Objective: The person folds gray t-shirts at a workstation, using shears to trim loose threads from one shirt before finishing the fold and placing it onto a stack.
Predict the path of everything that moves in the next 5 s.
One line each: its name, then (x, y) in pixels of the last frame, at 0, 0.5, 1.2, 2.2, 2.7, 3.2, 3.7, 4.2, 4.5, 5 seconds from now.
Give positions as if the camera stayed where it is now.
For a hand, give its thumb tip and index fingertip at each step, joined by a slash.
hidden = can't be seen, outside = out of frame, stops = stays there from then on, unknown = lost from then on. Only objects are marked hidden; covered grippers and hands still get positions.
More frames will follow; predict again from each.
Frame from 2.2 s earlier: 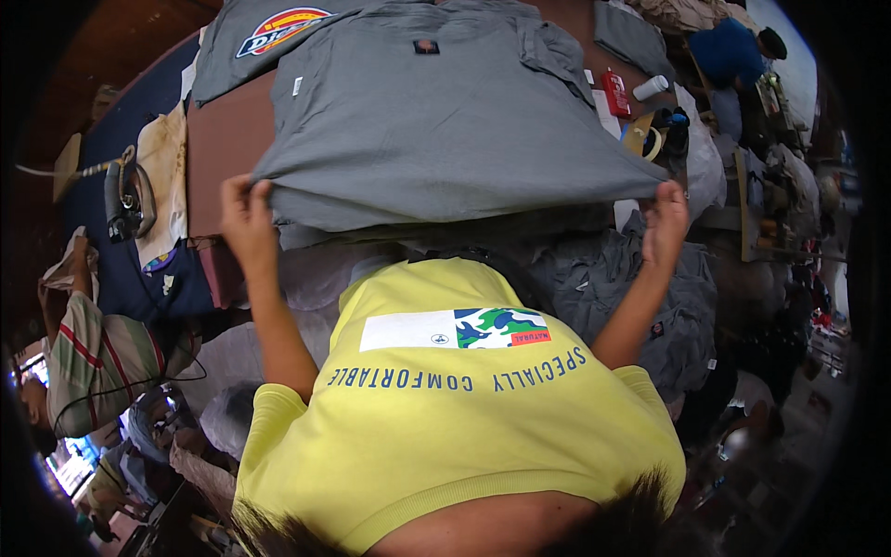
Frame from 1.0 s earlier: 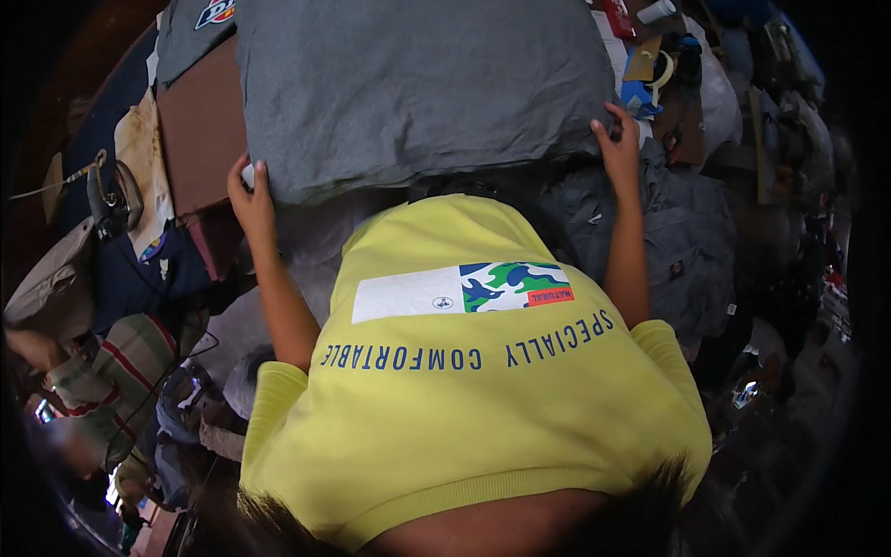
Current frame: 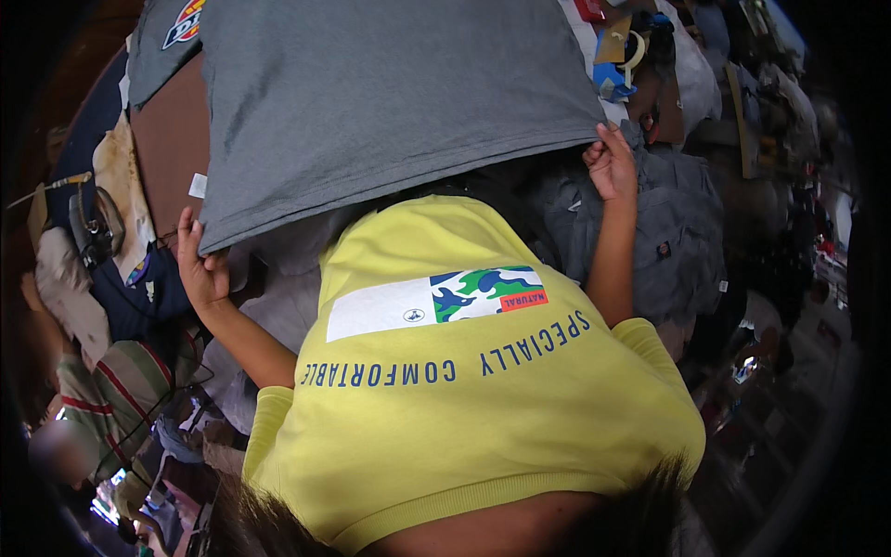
gray t-shirt: (397, 95) (361, 47) (363, 36) (347, 26) (373, 12) (316, 30) (338, 1) (326, 21) stops
black-handled shears: (650, 118) (650, 118) (650, 118) (650, 118) (650, 118) (650, 118) (650, 118) (651, 115) (670, 136) (469, 110)
left hand: (190, 227)/(189, 211) (228, 149)/(211, 139) (302, 140)/(262, 115) (242, 132)/(214, 115) (256, 111)/(245, 107) (300, 180)/(285, 177) (383, 71)/(398, 82) (385, 80)/(389, 75) (399, 98)/(400, 94) (406, 99)/(392, 68)
right hand: (605, 126)/(602, 119) (524, 53)/(536, 26) (492, 89)/(507, 52) (545, 61)/(572, 35) (549, 41)/(552, 28) outside outside (641, 110)/(651, 118) (668, 124)/(669, 126) (474, 154)/(487, 111)

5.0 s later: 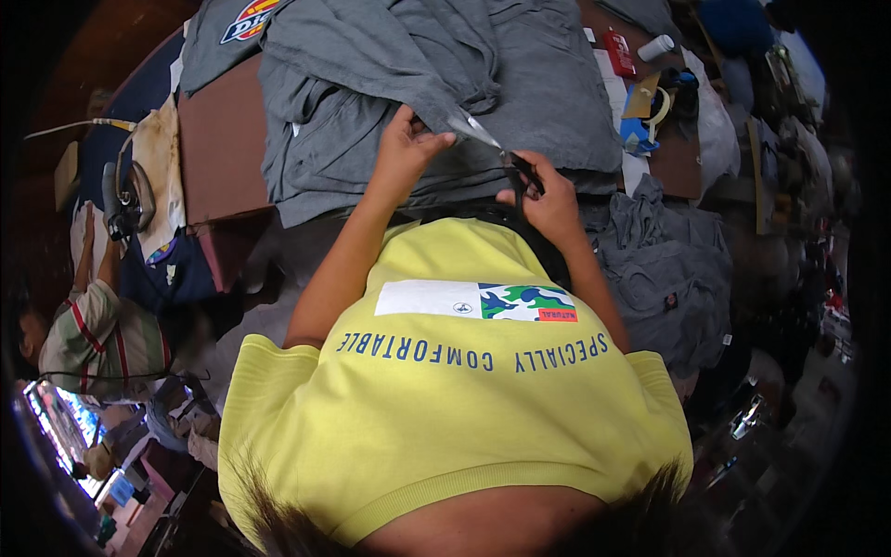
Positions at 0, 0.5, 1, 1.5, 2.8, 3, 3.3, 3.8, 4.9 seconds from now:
gray t-shirt: (383, 53) (383, 54) (380, 53) (378, 54) (375, 49) (373, 46) (373, 45) (371, 45) (363, 40)
black-handled shears: (504, 153) (490, 155) (493, 154) (494, 154) (480, 137) (474, 129) (467, 123) (459, 114) (446, 100)
left hand: (450, 135)/(440, 104) (451, 140)/(439, 105) (447, 133)/(433, 98) (442, 128)/(427, 93) (422, 112)/(403, 85) (415, 107)/(397, 83) (415, 106)/(397, 81) (405, 101)/(388, 76) (387, 89)/(372, 67)
right hand: (505, 195)/(521, 156) (482, 201)/(502, 156) (485, 200)/(507, 153) (484, 193)/(505, 156) (467, 177)/(490, 137) (459, 173)/(484, 128) (453, 169)/(478, 126) (444, 159)/(471, 115) (431, 145)/(457, 98)

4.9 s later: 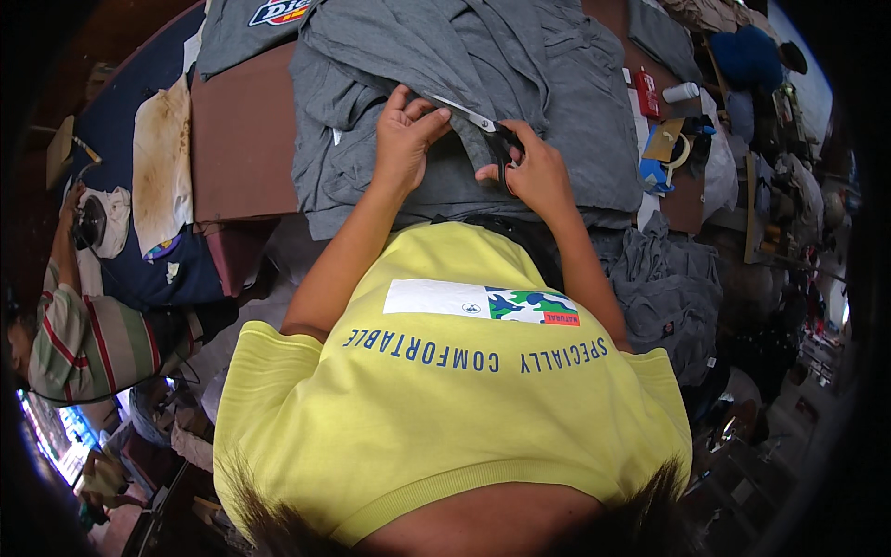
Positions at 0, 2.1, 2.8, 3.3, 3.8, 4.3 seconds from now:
gray t-shirt: (425, 53) (422, 49) (421, 49) (420, 51) (435, 68) (451, 100)
black-handled shears: (493, 127) (462, 105) (451, 98) (465, 77) (536, 139) (573, 199)
left hand: (445, 111)/(428, 83) (419, 94)/(401, 78) (418, 98)/(406, 79) (431, 102)/(414, 93) (456, 111)/(449, 105) (386, 78)/(363, 68)
right hand: (480, 174)/(508, 129) (458, 146)/(482, 108) (451, 142)/(475, 101) (447, 120)/(470, 89) (515, 175)/(532, 150) (547, 226)/(562, 205)

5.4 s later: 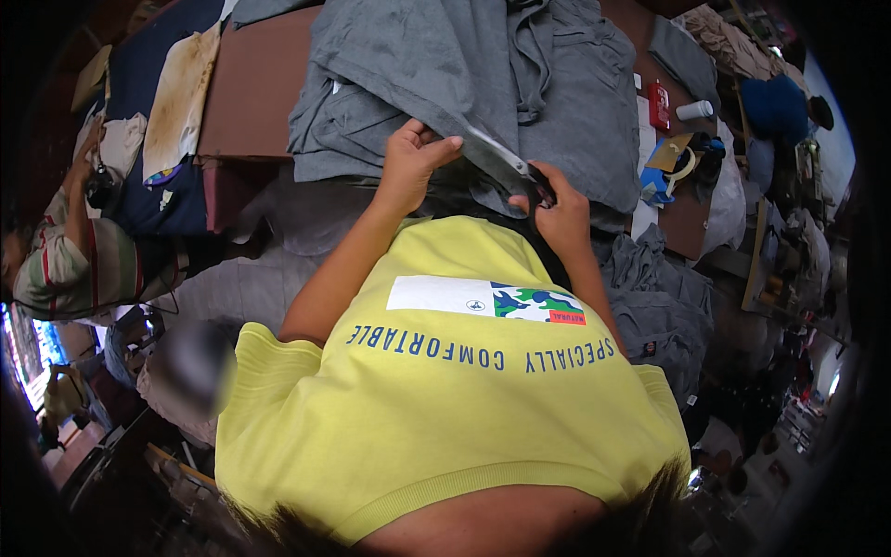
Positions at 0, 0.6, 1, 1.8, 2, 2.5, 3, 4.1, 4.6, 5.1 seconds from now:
gray t-shirt: (425, 67) (422, 62) (420, 59) (419, 53) (420, 50) (419, 48) (419, 44) stops
black-handled shears: (525, 168) (502, 151) (504, 153) (485, 138) (478, 130) (470, 122) (474, 122) (462, 112) (438, 95) (434, 89)
left hand: (456, 140)/(451, 121) (453, 135)/(449, 120) (448, 129)/(444, 112) (435, 119)/(431, 100) (434, 118)/(432, 100) (423, 109)/(420, 91) (415, 98)/(410, 82) (396, 85)/(391, 68) (393, 85)/(384, 66) (381, 76)/(373, 58)
right hand: (512, 199)/(534, 165) (492, 193)/(515, 154) (491, 195)/(518, 157) (475, 186)/(505, 142) (468, 179)/(498, 134) (464, 169)/(490, 126) (467, 165)/(494, 130) (454, 150)/(480, 120) (431, 141)/(462, 100) (426, 137)/(457, 93)

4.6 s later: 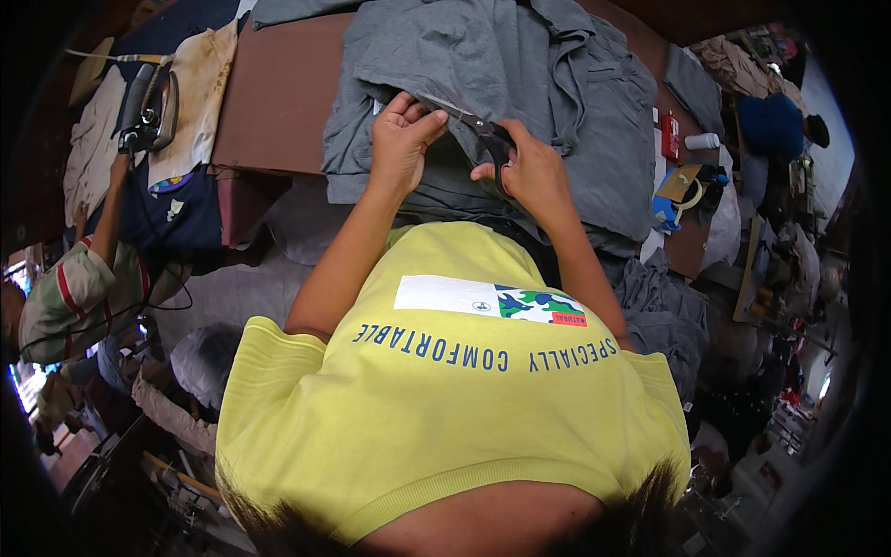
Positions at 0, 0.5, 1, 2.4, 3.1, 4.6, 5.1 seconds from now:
gray t-shirt: (466, 67) (466, 66) (464, 66) (464, 72) (524, 87) (574, 117) (540, 133)
black-handled shears: (483, 127) (480, 120) (477, 120) (509, 117) (675, 200) hidden hidden
left hand: (442, 114)/(432, 91) (431, 103)/(420, 82) (420, 95)/(410, 77) (425, 99)/(397, 70) (523, 146)/(545, 112) (504, 123)/(502, 103) (433, 98)/(441, 87)
right hand: (476, 173)/(504, 133) (471, 168)/(500, 125) (473, 163)/(498, 126) (505, 147)/(516, 117) (667, 221)/(681, 211) (594, 149)/(589, 124) (640, 160)/(635, 126)

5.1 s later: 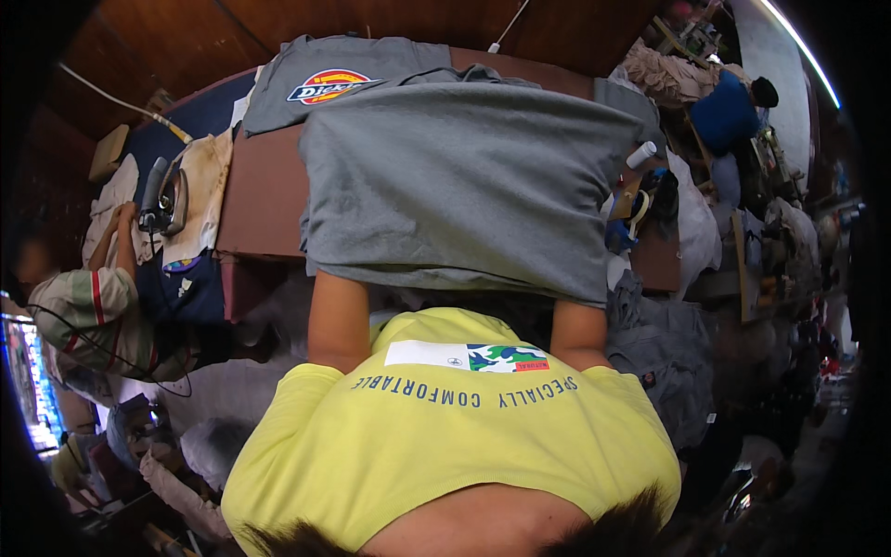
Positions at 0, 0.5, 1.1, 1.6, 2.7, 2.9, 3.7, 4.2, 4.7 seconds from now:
gray t-shirt: (459, 188) (449, 193) (455, 261) (458, 160) (442, 168) (441, 159) (476, 178) (470, 187) (471, 188)
left hand: (366, 177)/(374, 169) (360, 166)/(369, 158) (350, 241)/(354, 237) (301, 15)/(323, 13) (392, 194)/(397, 168) (413, 174)/(423, 132) (324, 192)/(327, 185) (324, 165)/(338, 163) (336, 151)/(348, 152)
right hand: (538, 177)/(527, 152) (565, 174)/(557, 152) (547, 279)/(542, 272) (654, 57)/(636, 43) (482, 241)/(487, 181) (480, 168)/(470, 143) (568, 298)/(567, 286) (499, 345)/(494, 346) (442, 409)/(436, 411)

